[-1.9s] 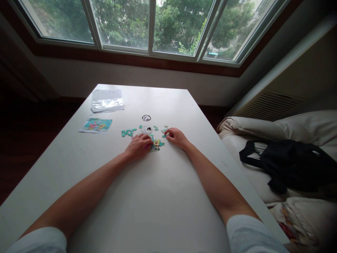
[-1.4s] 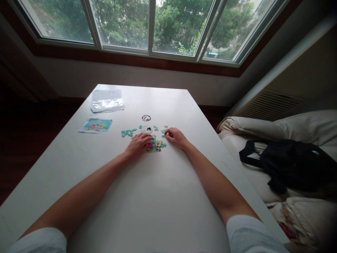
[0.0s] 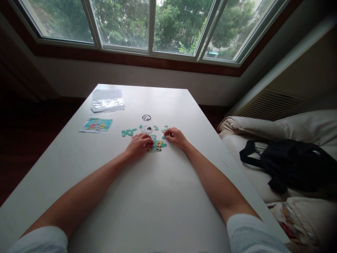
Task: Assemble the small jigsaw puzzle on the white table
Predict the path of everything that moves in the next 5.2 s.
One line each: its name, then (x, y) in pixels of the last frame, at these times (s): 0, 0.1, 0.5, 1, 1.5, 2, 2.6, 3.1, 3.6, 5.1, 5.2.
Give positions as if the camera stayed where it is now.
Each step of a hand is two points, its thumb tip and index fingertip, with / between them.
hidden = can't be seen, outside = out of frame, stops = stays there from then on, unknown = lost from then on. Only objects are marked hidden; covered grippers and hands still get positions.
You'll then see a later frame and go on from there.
left hand: (150, 144)/(154, 145) (150, 144)/(154, 145) (149, 143)/(154, 145) (141, 136)/(144, 135) (136, 130)/(136, 126) (143, 136)/(140, 127) (139, 130)/(141, 127) (138, 128)/(140, 127) stops
right hand: (167, 136)/(165, 136) (166, 136)/(165, 136) (173, 130)/(170, 131) (170, 131)/(168, 128) (164, 135)/(161, 128) (158, 136)/(156, 127) (157, 134)/(155, 127) (157, 135)/(155, 127) (158, 135)/(156, 128) (159, 135)/(158, 132) (158, 136)/(157, 133)

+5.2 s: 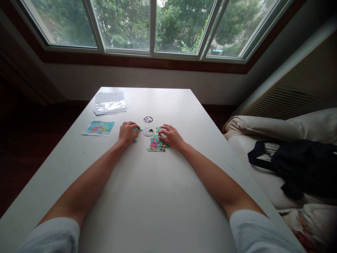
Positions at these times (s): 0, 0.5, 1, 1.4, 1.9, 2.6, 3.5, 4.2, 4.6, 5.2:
small teal jigsaw piece: hidden (141, 130) (141, 130) (141, 130) (142, 131) (141, 131) (154, 133) (155, 137) (157, 141) (156, 141)
left hand: (138, 130)/(140, 129) (139, 130)/(140, 130) (139, 131)/(141, 130) (138, 131)/(140, 130) (140, 133)/(142, 131) (141, 130)/(142, 131) (152, 134)/(153, 133) (153, 138)/(154, 138) (156, 144)/(158, 144) (155, 144)/(156, 142)

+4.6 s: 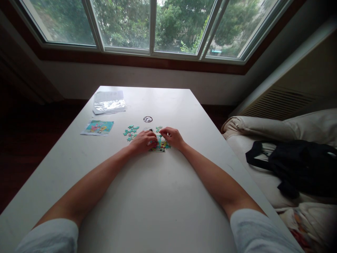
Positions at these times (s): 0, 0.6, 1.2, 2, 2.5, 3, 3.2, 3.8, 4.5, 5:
partly assembled cartoon jigsaw puzzle: (159, 144) (158, 144) (158, 144) (158, 144) (156, 145) (156, 144) (156, 144) (156, 145) (155, 145) (152, 145)
left hand: (156, 144)/(158, 144) (155, 144)/(156, 142) (156, 146)/(157, 142) (155, 146)/(157, 142) (155, 146)/(154, 142) (155, 146)/(153, 142) (155, 146)/(153, 142) (155, 146)/(153, 142) (154, 144)/(153, 141) (147, 133)/(146, 134)
right hand: (161, 133)/(160, 133) (164, 137)/(161, 138) (163, 137)/(161, 138) (164, 137)/(160, 136) (164, 137)/(161, 137) (164, 140)/(161, 140) (164, 139)/(161, 140) (163, 140)/(160, 141) (163, 139)/(162, 140) (163, 138)/(162, 139)

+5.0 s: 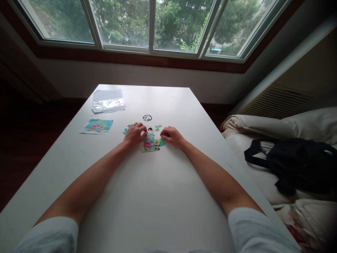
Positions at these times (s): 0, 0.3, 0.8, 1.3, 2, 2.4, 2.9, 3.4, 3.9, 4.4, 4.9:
small teal jigsaw piece: hidden hidden hidden hidden hidden hidden (131, 130) (132, 134) (135, 136) (140, 133) (149, 131)
left hand: (147, 131)/(146, 133) (130, 129)/(129, 128) (132, 130)/(131, 129) (132, 128)/(132, 130) (132, 132)/(130, 131) (132, 132)/(130, 133) (133, 132)/(130, 131) (131, 135)/(130, 135) (133, 138)/(132, 138) (139, 136)/(140, 135) (150, 132)/(150, 131)

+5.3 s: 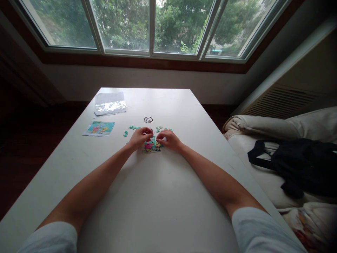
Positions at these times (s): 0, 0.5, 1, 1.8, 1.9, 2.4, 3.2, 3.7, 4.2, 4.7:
left hand: (154, 135)/(152, 134) (156, 135)/(154, 135) (155, 137)/(155, 133) (154, 142)/(155, 139) (154, 142)/(155, 139) (154, 142)/(155, 139) (154, 141)/(155, 139) (155, 142)/(155, 141) (157, 144)/(155, 146) (140, 129)/(139, 124)
right hand: (156, 140)/(158, 141) (156, 140)/(158, 141) (158, 137)/(159, 138) (160, 136)/(159, 136) (160, 137)/(158, 136) (160, 137)/(158, 138) (160, 138)/(159, 138) (169, 128)/(167, 129) (165, 131)/(165, 126) (160, 138)/(156, 134)

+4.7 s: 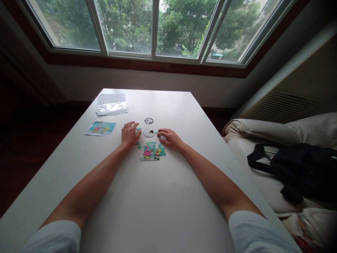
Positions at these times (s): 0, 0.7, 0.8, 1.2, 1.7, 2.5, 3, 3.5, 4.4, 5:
left hand: (140, 130)/(140, 125) (139, 131)/(144, 130) (139, 131)/(143, 131) (142, 134)/(146, 132) (130, 127)/(133, 126) (139, 137)/(140, 136) (138, 134)/(138, 134) (139, 132)/(139, 130) (135, 143)/(135, 142) (132, 142)/(134, 142)

